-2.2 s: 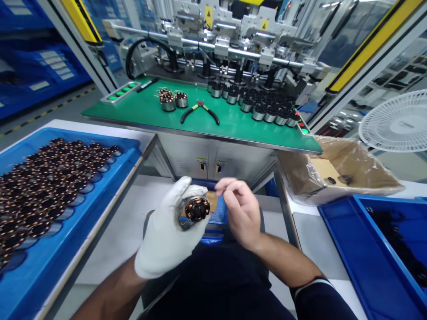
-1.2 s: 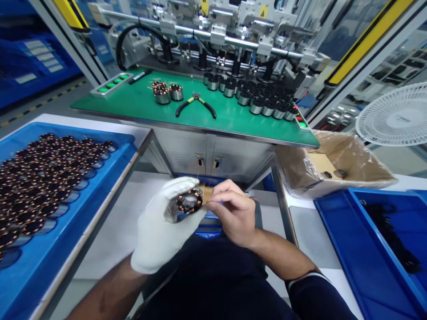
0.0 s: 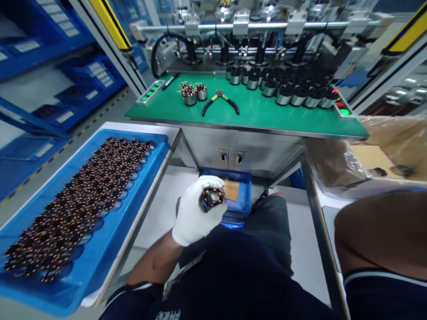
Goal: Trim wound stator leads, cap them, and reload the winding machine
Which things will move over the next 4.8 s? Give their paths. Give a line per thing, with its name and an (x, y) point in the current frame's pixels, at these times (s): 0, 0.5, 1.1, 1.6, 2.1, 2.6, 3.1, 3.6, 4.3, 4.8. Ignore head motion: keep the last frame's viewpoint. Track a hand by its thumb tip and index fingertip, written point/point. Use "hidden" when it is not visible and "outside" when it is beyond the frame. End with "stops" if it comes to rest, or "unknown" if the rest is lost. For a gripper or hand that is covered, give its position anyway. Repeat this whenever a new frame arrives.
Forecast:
copper-wound stator: (212, 197) (215, 197) (220, 197) (230, 202) (230, 194) (234, 187) (240, 184) (235, 176) (228, 176) (228, 188)
left hand: (222, 198)/(221, 188) (223, 199)/(223, 187) (231, 199)/(234, 186) (245, 217)/(243, 201) (242, 200)/(242, 179) unknown

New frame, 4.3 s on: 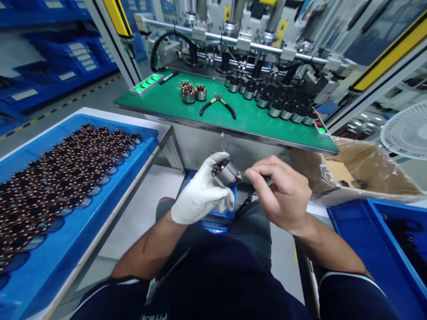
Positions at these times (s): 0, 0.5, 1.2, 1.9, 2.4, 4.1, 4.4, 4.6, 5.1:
copper-wound stator: (227, 172) (227, 183) (230, 185) (165, 178) (175, 172) (196, 183) (197, 184) (196, 185) (191, 186)
cutting pliers with black and green handles: (218, 103) (218, 103) (218, 103) (216, 117) (243, 165) (226, 213) (227, 213) (226, 212) (223, 202)
left hand: (232, 194)/(225, 162) (218, 169)/(237, 197) (230, 205)/(227, 188) (176, 184)/(159, 169) (181, 179)/(173, 164) (205, 197)/(190, 171) (205, 197)/(189, 171) (205, 197)/(191, 171) (197, 197)/(188, 173)
right hand: (250, 171)/(249, 179) (246, 171)/(247, 181) (236, 169)/(238, 177) (196, 111)/(214, 97) (243, 176)/(235, 152) (238, 239)/(221, 199) (237, 239)/(221, 199) (236, 238)/(220, 198) (229, 226)/(214, 192)

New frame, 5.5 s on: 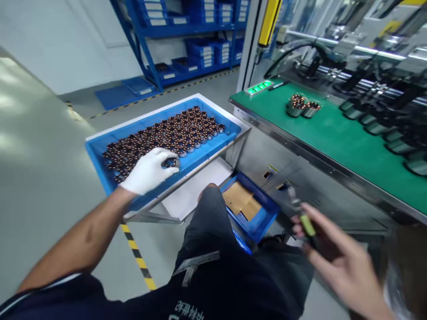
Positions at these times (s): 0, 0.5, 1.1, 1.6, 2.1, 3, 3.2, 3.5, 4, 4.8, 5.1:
copper-wound stator: (171, 164) (159, 156) hidden hidden hidden hidden hidden hidden hidden hidden hidden
cutting pliers with black and green handles: (304, 222) (352, 137) (364, 141) stops
copper-wound stator: (295, 107) (295, 107) (295, 107) (291, 112) (305, 136) (294, 191) (299, 191) (296, 193) (287, 189) (289, 200) (291, 205)
left hand: (181, 168)/(179, 160) (176, 158)/(168, 152) (286, 72)/(292, 84) (299, 119)/(300, 103) (312, 147)/(307, 137) (298, 205)/(330, 190) (295, 203)/(330, 194) (298, 207)/(324, 200) (292, 198)/(309, 192) (299, 216)/(319, 187) (307, 224)/(320, 175)
right hand: (308, 237)/(307, 203) (338, 136)/(350, 138) (240, 153)/(243, 168) (251, 196)/(250, 203) (299, 192)/(300, 178) (344, 203)/(322, 192) (327, 217)/(332, 213) (324, 212)/(324, 222) (317, 237)/(306, 229) (313, 222)/(329, 223) (328, 221)/(328, 224)

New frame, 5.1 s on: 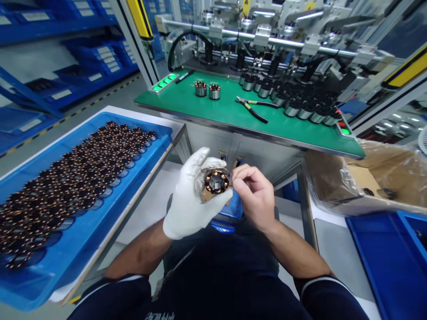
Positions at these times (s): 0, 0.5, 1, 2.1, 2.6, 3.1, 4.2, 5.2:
copper-wound stator: (216, 181) (220, 188) (211, 182) (208, 190) (214, 194) (219, 198) stops
left hand: (228, 190)/(209, 149) (225, 195)/(219, 154) (223, 190)/(215, 165) (222, 195)/(220, 182) (224, 202)/(228, 182) (233, 207)/(233, 195) (199, 174)/(218, 200) (181, 184)/(198, 165)
right hand: (232, 181)/(237, 182) (226, 194)/(230, 174) (233, 193)/(237, 182) (245, 192)/(241, 196) (238, 206)/(234, 209) (231, 216)/(226, 210) (239, 191)/(237, 197) (233, 188)/(231, 192)

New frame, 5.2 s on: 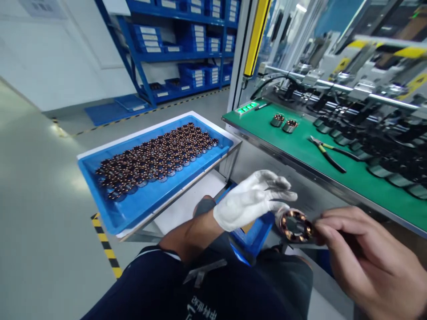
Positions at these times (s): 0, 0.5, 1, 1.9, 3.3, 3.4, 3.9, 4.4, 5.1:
cutting pliers with black and green handles: (328, 151) (328, 151) (328, 151) (328, 151) (327, 157) (332, 162) (293, 246) (295, 241) (306, 239)
copper-wound stator: (294, 225) (283, 201) (290, 226) (293, 210) (268, 187) (271, 187) (277, 191) (278, 196) (273, 194)
left hand: (274, 201)/(280, 189) (270, 227)/(274, 190) (285, 219)/(286, 208) (279, 221)/(297, 198) (269, 195)/(274, 184) (272, 196)/(278, 185) (274, 199)/(283, 188) (276, 204)/(286, 194) (270, 208)/(278, 183)

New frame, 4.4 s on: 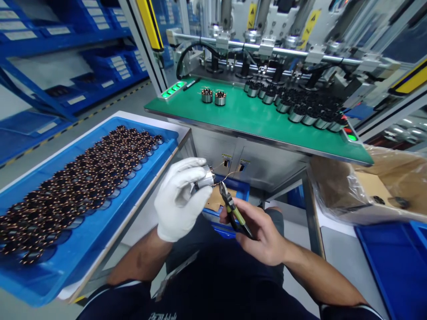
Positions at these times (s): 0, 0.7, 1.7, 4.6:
cutting pliers with black and green handles: (234, 212) (242, 205) (233, 206) (299, 97)
left hand: (209, 186)/(206, 173) (212, 190)/(201, 164) (208, 192)/(204, 171) (203, 93)/(192, 61)
right hand: (239, 238)/(228, 201) (245, 228)/(234, 193) (241, 221)/(226, 193) (295, 217)/(304, 167)

